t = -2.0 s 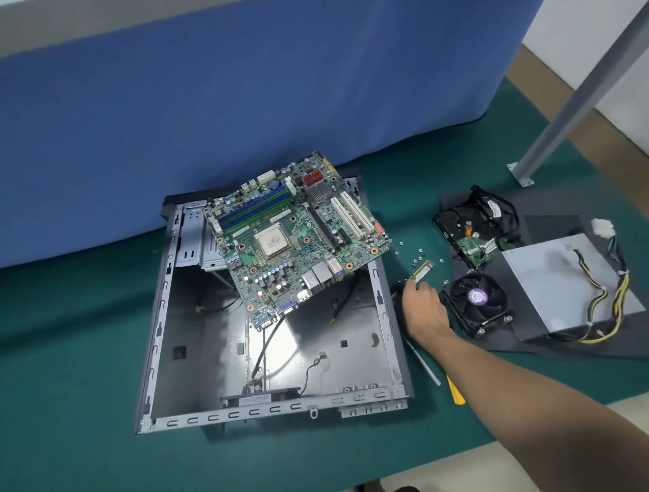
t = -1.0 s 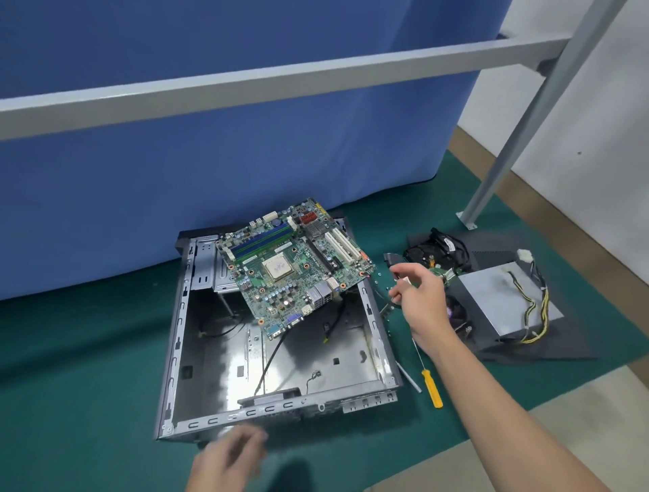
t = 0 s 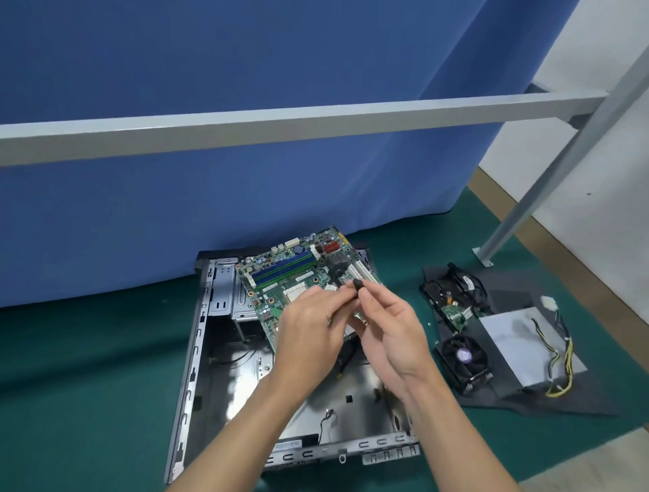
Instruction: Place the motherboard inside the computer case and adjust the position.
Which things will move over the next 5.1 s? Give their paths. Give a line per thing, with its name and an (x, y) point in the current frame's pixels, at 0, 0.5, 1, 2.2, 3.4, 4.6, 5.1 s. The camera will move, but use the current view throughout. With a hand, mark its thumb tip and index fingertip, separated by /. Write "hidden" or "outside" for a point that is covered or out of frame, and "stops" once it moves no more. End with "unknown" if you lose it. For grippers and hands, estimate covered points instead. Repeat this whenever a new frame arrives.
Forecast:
short black adapter cable with white label: (357, 287) (362, 280) (320, 304) (301, 313) (296, 316) (290, 318) (305, 312)
left hand: (357, 295)/(358, 290) (283, 305)/(276, 299) (287, 356)/(293, 357) (290, 367)/(293, 359) stops
right hand: (358, 295)/(347, 285) (361, 252)/(353, 255) (304, 344)/(302, 347) (303, 346)/(298, 347) (302, 346)/(297, 347) (294, 351)/(302, 350) (324, 354)/(312, 324)

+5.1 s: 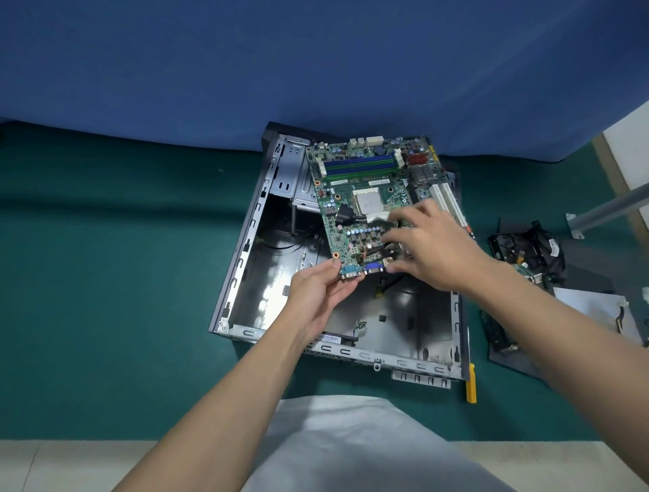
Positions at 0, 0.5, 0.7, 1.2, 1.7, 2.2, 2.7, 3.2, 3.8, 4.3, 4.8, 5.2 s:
green motherboard: (386, 202) (393, 201) (408, 188) (450, 223) (441, 295) (368, 293) (362, 309) (369, 305) (378, 309) (374, 312) (369, 316) (357, 332)
short black adapter cable with white label: (375, 218) (388, 220) (401, 201) (470, 170) (426, 264) (344, 297) (340, 307) hidden hidden hidden hidden (343, 334)
long black case cable: hidden hidden (336, 290) (330, 270) (283, 237) (385, 245) hidden hidden hidden hidden hidden (334, 269)
left hand: (340, 269)/(345, 262) (312, 250)/(334, 261) (329, 265)/(333, 272) (309, 295)/(312, 300) (284, 229)/(302, 234) (375, 248)/(358, 251) (404, 269)/(389, 245) (419, 285)/(411, 263) (416, 282)/(392, 275) (416, 271)/(393, 269) (410, 254)/(410, 262) (392, 254)/(386, 260)
right hand: (385, 267)/(379, 233) (405, 254)/(400, 232) (412, 251)/(410, 214) (476, 247)/(463, 224) (451, 318)/(442, 291) (359, 346)/(366, 323) (355, 344)/(357, 329) (357, 349)/(356, 331) (361, 351)/(354, 332) unknown

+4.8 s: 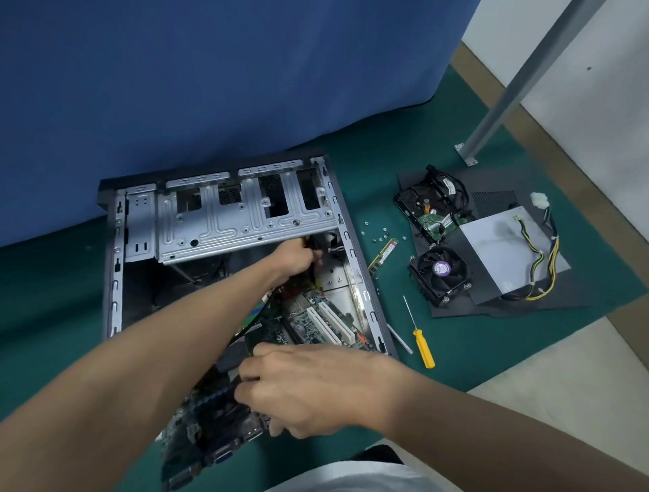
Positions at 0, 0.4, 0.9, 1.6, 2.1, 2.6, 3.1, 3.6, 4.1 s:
green motherboard: (264, 360) (239, 397) (239, 408) (213, 485) (239, 362) (264, 326) (270, 324) (272, 322) (279, 318)
short black adapter cable with white label: hidden (225, 397) (230, 387) (219, 421) (233, 338) (242, 320) (243, 322) (258, 319) (263, 321)
long black case cable: hidden (230, 320) (239, 330) (198, 340) (222, 279) (234, 267) (239, 268) (204, 315) (194, 325)
left hand: (317, 254)/(321, 261) (292, 265)/(289, 274) (285, 285)/(290, 278) (242, 270)/(247, 268) (231, 253)/(221, 264) (231, 240)/(230, 250) (237, 246)/(235, 261) (201, 277)/(192, 289) (207, 290)/(214, 262)
right hand: (274, 424)/(259, 406) (261, 449)/(244, 416) (266, 455)/(228, 389) outside/(220, 443) (246, 402)/(223, 348) (254, 370)/(238, 334) (261, 367)/(247, 340) (271, 368)/(249, 332) (282, 364)/(260, 347)

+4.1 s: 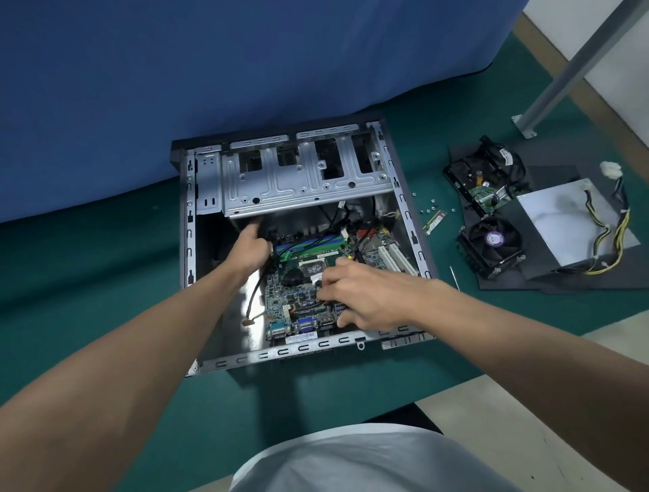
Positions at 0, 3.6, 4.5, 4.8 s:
green motherboard: (331, 276) (322, 271) (321, 266) (318, 267)
short black adapter cable with white label: (314, 279) (294, 275) stops
left hand: (263, 248)/(268, 224) (304, 225)/(294, 211) (300, 290)/(303, 255) (331, 304)/(332, 288)
right hand: (338, 313)/(317, 297) (344, 197)/(349, 190) (365, 280)/(344, 250) (347, 328)/(355, 310)

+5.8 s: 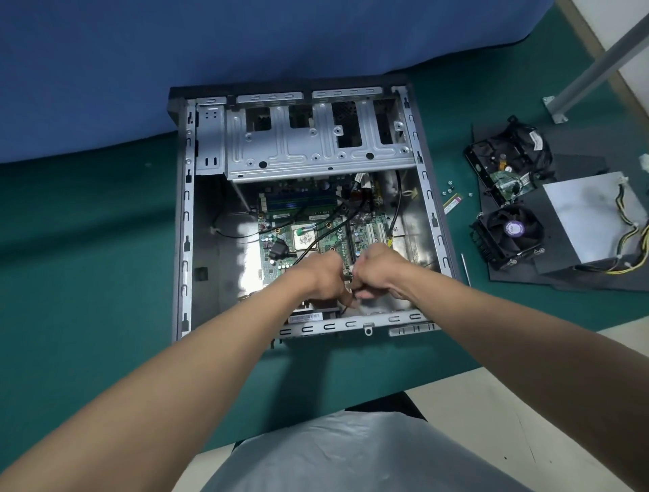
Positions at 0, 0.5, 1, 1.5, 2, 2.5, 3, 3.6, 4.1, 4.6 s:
green motherboard: (324, 246) (324, 245) (339, 251) (341, 261) (341, 260) (344, 261) (339, 260) (342, 261) (337, 259) (337, 256)
short black adapter cable with white label: (294, 255) (312, 261) (326, 280) stops
long black case cable: (319, 239) (319, 239) (319, 239) (319, 239) (319, 239) (319, 239) (319, 239) (249, 200) (270, 248) (270, 248)
left hand: (360, 304)/(343, 291) (316, 275)/(308, 281) (280, 268)/(278, 265) (286, 263)/(280, 247) (279, 248)/(269, 236) (286, 247)/(277, 232) (253, 239)/(262, 229) (233, 202)/(247, 232) (296, 259)/(288, 228) (317, 278)/(302, 293)
right hand: (354, 285)/(353, 282) (334, 299)/(331, 282) (346, 296)/(358, 298) (341, 308)/(342, 308) (325, 198)/(336, 208) (314, 207)/(314, 205) (356, 204)/(363, 215) (363, 194)/(368, 207) (342, 299)/(333, 298) (342, 306)/(337, 301)

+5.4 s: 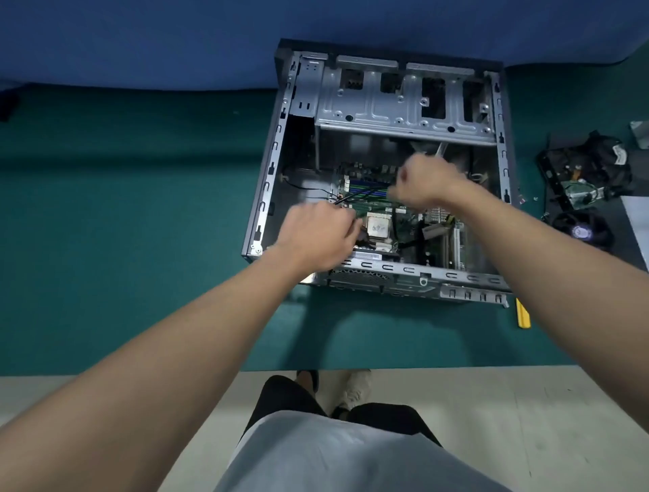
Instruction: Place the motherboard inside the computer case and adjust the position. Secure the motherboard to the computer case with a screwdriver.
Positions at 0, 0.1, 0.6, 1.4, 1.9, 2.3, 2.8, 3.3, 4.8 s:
short black adapter cable with white label: (381, 246) (381, 246) (381, 246) (381, 246) (381, 246) (370, 236) (393, 246) (411, 257) (391, 254)
left hand: (357, 211)/(342, 226) (334, 199)/(324, 199) (325, 206)/(319, 207) (318, 209)/(311, 212) (315, 204)/(309, 213) (345, 206)/(352, 192) (405, 227)/(395, 226) (439, 242)/(420, 235) (408, 231)/(394, 237)
right hand: (388, 194)/(400, 204) (360, 171)/(369, 177) (333, 175)/(355, 184) (381, 173)/(398, 182) (374, 249)/(391, 245) (364, 237)/(367, 232) (455, 193)/(448, 195) (514, 265)/(507, 264) (497, 248)/(481, 235)

